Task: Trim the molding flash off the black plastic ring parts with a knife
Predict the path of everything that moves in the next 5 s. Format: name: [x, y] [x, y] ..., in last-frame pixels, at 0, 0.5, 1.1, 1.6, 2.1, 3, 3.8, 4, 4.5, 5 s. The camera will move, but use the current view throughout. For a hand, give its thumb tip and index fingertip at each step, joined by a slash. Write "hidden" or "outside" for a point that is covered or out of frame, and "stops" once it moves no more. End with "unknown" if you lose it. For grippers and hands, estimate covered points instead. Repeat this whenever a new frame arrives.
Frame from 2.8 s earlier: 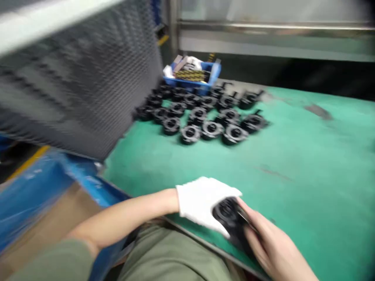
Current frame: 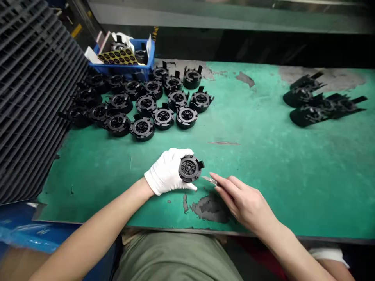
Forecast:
slim metal trimming knife: [214, 183] [210, 175] [208, 174] [208, 175] [208, 174] [209, 175] [208, 171] [208, 171] [208, 173] [207, 175]
left hand: [197, 193]/[191, 154] [199, 195]/[192, 157] [199, 195]/[192, 159] [198, 196]/[192, 159] [200, 196]/[192, 160] stops
right hand: [220, 188]/[213, 175] [214, 180]/[211, 171] [227, 179]/[213, 173] [223, 173]/[210, 171] [219, 177]/[212, 171] [222, 181]/[212, 173] [217, 172]/[211, 168] [218, 171]/[211, 168] [228, 177]/[212, 171] [229, 182]/[211, 172]

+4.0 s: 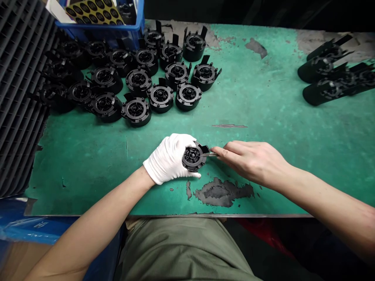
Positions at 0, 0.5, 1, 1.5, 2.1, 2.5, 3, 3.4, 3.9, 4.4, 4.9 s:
slim metal trimming knife: [213, 155] [213, 157] [213, 159] [211, 162] [217, 162] [214, 165] [212, 165] [212, 164] [210, 162] [220, 159] [213, 163]
left hand: [205, 182]/[196, 145] [207, 183]/[197, 148] [206, 182]/[196, 146] [205, 182]/[197, 146] [203, 188]/[189, 145] [205, 184]/[194, 145] [204, 184]/[193, 144] [205, 183]/[194, 145] [205, 183]/[195, 145] [203, 184]/[195, 144] [197, 182]/[198, 143]
right hand: [225, 154]/[217, 151] [237, 160]/[219, 154] [237, 165]/[217, 156] [234, 168]/[216, 161] [222, 170]/[218, 161] [228, 169]/[217, 161] [231, 165]/[215, 159] [230, 163]/[215, 158] [229, 159]/[212, 155] [236, 160]/[219, 154] [219, 168]/[214, 158]

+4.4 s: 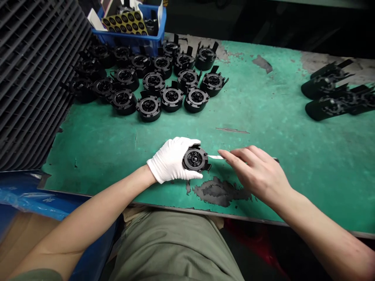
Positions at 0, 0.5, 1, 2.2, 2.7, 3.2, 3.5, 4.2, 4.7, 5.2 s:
black plastic ring part: [195, 159] [194, 159] [194, 160] hidden hidden [184, 141] [190, 148] [195, 155] [209, 158] [209, 158]
slim metal trimming knife: [221, 158] [214, 161] [213, 161] hidden hidden [218, 152] [214, 163] [229, 159] stops
left hand: [203, 179]/[199, 142] [197, 177]/[202, 141] [198, 174]/[202, 142] unknown
right hand: [236, 159]/[220, 152] [220, 166]/[215, 157] [229, 167]/[217, 159] unknown

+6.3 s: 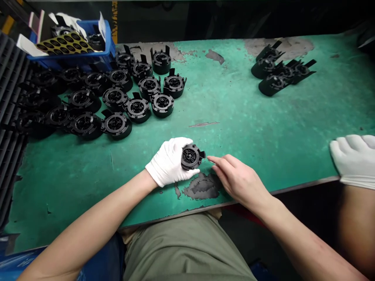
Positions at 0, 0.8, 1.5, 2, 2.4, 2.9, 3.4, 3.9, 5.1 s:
black plastic ring part: [190, 156] [193, 159] [193, 159] [201, 162] [206, 163] [205, 163] [206, 163] [205, 163] hidden
slim metal trimming knife: [213, 162] [207, 168] [207, 167] [234, 163] [222, 167] [229, 165] [228, 165] [221, 166] [223, 162]
left hand: [201, 173]/[191, 141] [205, 179]/[190, 149] [201, 169]/[190, 150] [193, 174]/[210, 144] [205, 184]/[217, 149] stops
right hand: [216, 169]/[209, 160] [209, 174]/[204, 164] [210, 174]/[211, 173] [237, 169]/[227, 159] [228, 172]/[220, 166] [228, 170]/[219, 168] [233, 168]/[222, 161] [231, 169]/[221, 166] [228, 169]/[219, 159]

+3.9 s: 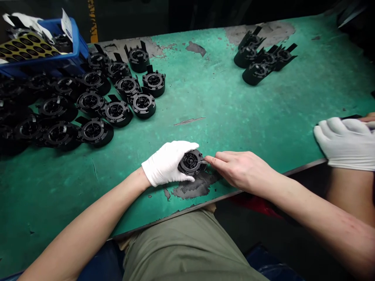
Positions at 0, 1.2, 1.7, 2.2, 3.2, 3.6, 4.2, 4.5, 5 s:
black plastic ring part: [191, 162] hidden hidden [186, 156] stops
slim metal trimming knife: [207, 162] [208, 158] [210, 168] [208, 165] [202, 168] stops
right hand: [217, 164]/[208, 162] [212, 165]/[204, 156] [218, 174]/[207, 159] [214, 173]/[207, 159] [204, 176]/[200, 162] [208, 173]/[201, 159] [207, 175]/[201, 161] [208, 175]/[201, 161] [212, 176]/[203, 161]

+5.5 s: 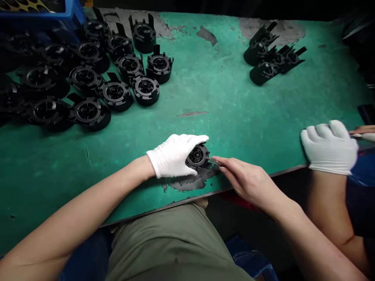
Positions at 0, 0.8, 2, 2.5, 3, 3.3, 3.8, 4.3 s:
black plastic ring part: [197, 155] [197, 156] [197, 156] [198, 156] [197, 156] [198, 156] [193, 150] [193, 143]
slim metal trimming knife: [217, 162] [212, 161] [212, 162] [212, 160] [213, 159] [226, 153] [215, 167] [224, 168]
left hand: [193, 172]/[206, 138] [194, 171]/[208, 140] [194, 170]/[207, 139] [194, 170]/[206, 139] [194, 172]/[208, 139] [197, 173]/[206, 138] [199, 168]/[198, 129] [205, 168]/[194, 126]
right hand: [221, 169]/[213, 158] [221, 164]/[212, 159] [222, 162]/[217, 164] [215, 162]/[214, 162] [216, 159]/[220, 160] [225, 155]/[224, 155] [214, 173]/[208, 157] [218, 168]/[216, 157]

